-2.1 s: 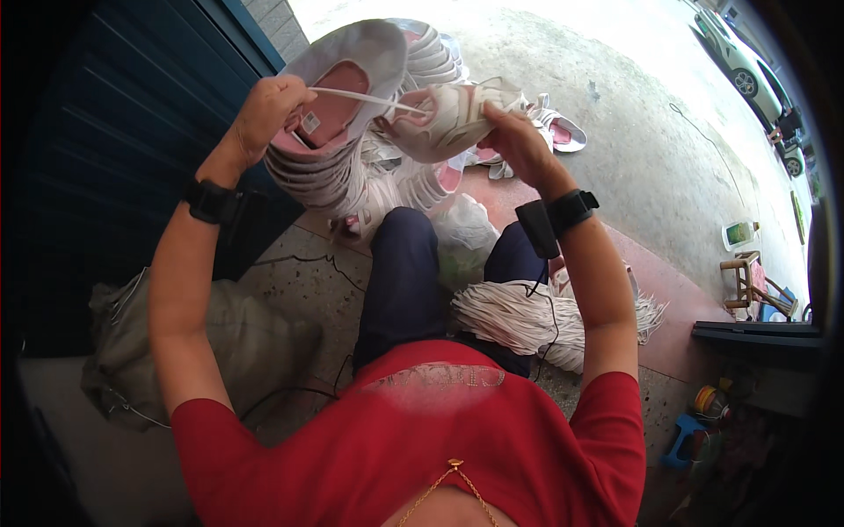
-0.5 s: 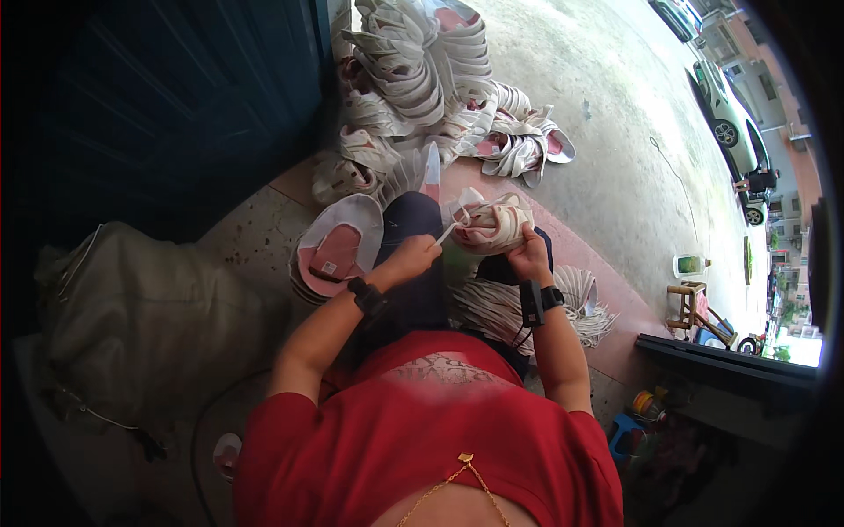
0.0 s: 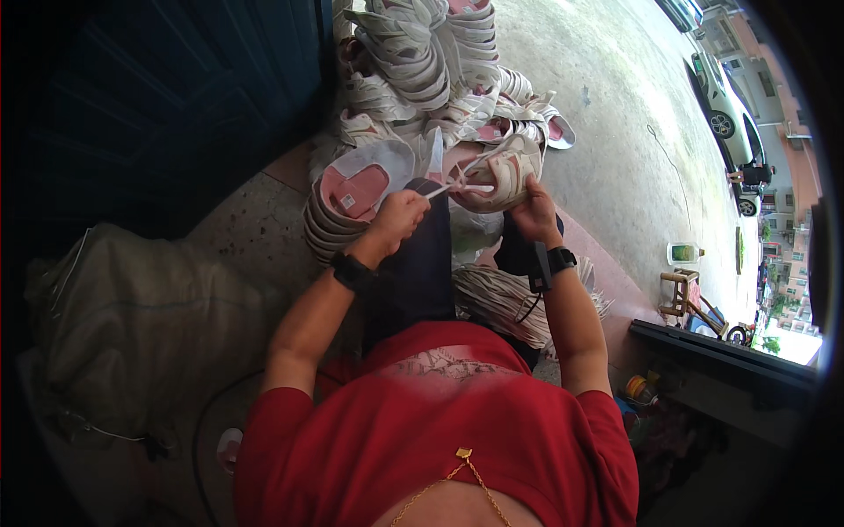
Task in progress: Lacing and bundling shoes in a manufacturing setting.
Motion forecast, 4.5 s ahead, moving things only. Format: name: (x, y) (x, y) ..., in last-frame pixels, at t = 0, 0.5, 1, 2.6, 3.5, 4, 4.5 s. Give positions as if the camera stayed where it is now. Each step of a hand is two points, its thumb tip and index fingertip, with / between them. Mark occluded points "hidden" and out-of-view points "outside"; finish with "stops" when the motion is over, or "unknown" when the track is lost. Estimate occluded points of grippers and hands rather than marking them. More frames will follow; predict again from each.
white and pink shoe upper: (496, 178) (499, 215) stops
flat white shoelace: hidden hidden hidden (548, 258) (536, 228) (527, 213) (514, 192)
left hand: (426, 202)/(427, 210) (489, 226)/(467, 224) (486, 232)/(472, 232) (543, 265)/(538, 260) (515, 212)/(509, 213) (529, 205)/(524, 212) (509, 200)/(501, 187)
right hand: (530, 175)/(512, 165) (538, 226)/(525, 218) (528, 237)/(534, 227) (555, 266)/(552, 265) (592, 236)/(592, 229) (533, 214)/(522, 216) (523, 203)/(522, 202)

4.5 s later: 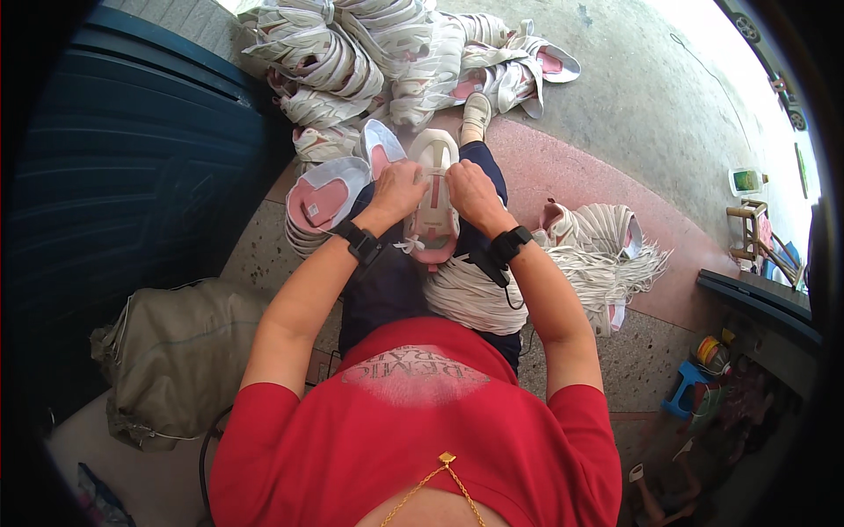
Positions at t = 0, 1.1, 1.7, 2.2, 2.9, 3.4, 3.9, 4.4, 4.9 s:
flat white shoelace: (435, 171) (434, 176) (438, 174) (424, 195) (432, 185) (467, 177) (482, 167) (453, 176) (446, 178)
left hand: (426, 184)/(417, 170) (426, 190)/(422, 178) (420, 179)/(416, 176) (124, 251)/(117, 249) (235, 155)/(230, 136) (443, 193)/(444, 196) (452, 178)/(455, 178) (447, 181)/(453, 181) (443, 181)/(449, 181)
right hand: (451, 180)/(453, 179) (440, 179)/(441, 180) (453, 181)/(452, 174) (714, 258)/(710, 248) (506, 176)/(506, 146) (717, 172)/(705, 159) (799, 197)/(794, 175) (465, 183)/(463, 182) (455, 178)/(458, 176)

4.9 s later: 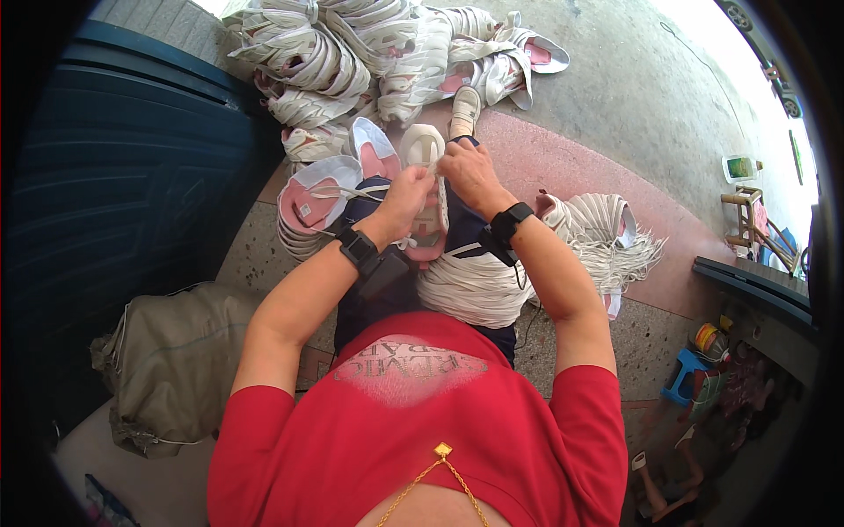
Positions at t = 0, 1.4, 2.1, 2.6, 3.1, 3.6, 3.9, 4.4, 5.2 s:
flat white shoelace: (435, 174) (440, 180) (428, 175) (427, 178) (468, 194) (470, 187) (474, 194) (481, 190) (402, 185)
left hand: (432, 177)/(438, 176) (427, 195)/(425, 195) (412, 177)/(414, 175) (423, 182)/(422, 183) (433, 163)/(427, 163) (435, 160)/(433, 158) (438, 126)/(421, 114) (431, 150)/(412, 145) (395, 192)/(397, 197)
right hand: (444, 173)/(447, 171) (450, 222)/(446, 215) (429, 205)/(436, 191) (442, 199)/(443, 186) (760, 345)/(760, 349) (793, 371)/(794, 376) (797, 326)/(797, 327) unknown

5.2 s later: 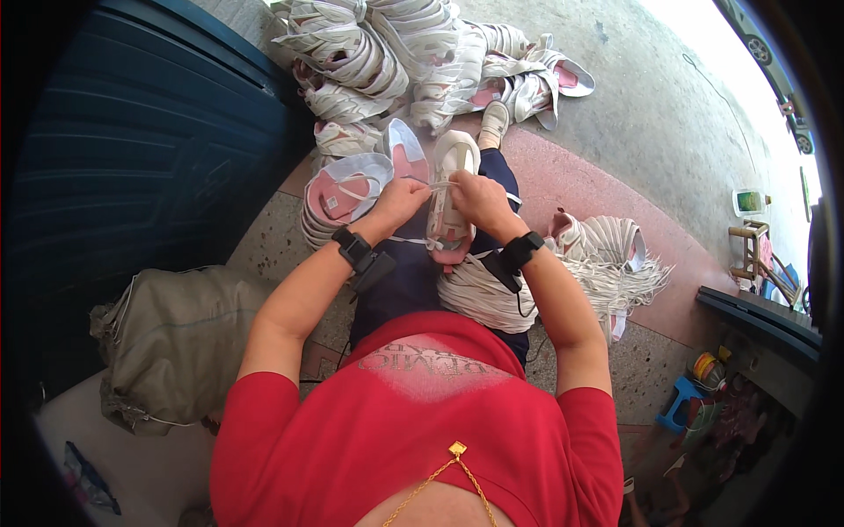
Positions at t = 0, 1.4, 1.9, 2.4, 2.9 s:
flat white shoelace: (439, 186) (446, 181) (444, 184) (491, 190) (463, 169)
left hand: (432, 191)/(432, 197) (441, 191)/(439, 181) (437, 188)/(438, 172) (480, 193)/(483, 188) (464, 180)/(465, 182)
right hand: (457, 190)/(458, 184) (449, 188)/(454, 189) (452, 194)/(460, 199) (505, 192)/(500, 208) (464, 169)/(459, 162)

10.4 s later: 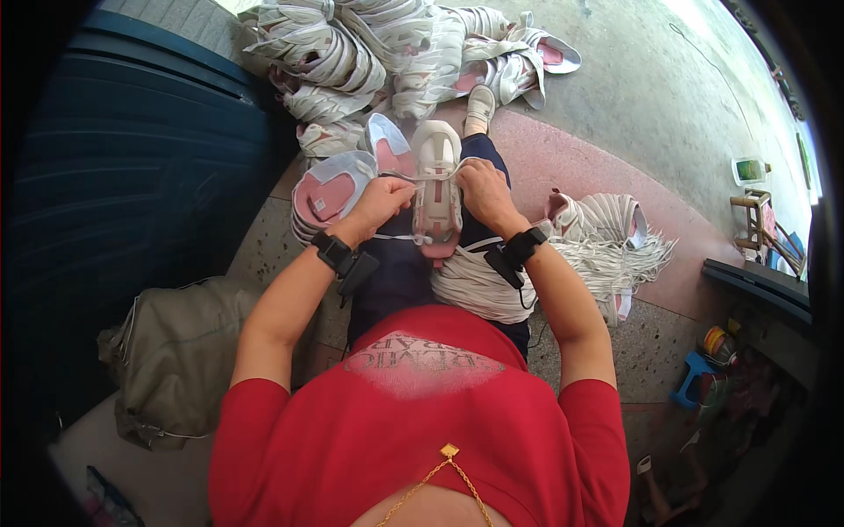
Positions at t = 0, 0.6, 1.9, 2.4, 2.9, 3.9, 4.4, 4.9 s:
white and pink shoe upper: (437, 191) (435, 190) (440, 196) (445, 202) (441, 199) (419, 183) (432, 197) (436, 202)
flat white shoelace: (435, 178) (436, 174) (472, 166) (471, 155) (517, 194) (407, 168) (528, 181) (572, 188)
left hand: (413, 192)/(417, 196) (410, 180)/(409, 178) (462, 164)/(467, 142) (472, 149)/(465, 134) (460, 163)/(459, 149) (397, 155)/(399, 155) (430, 165)/(427, 164) (398, 114)/(396, 130)

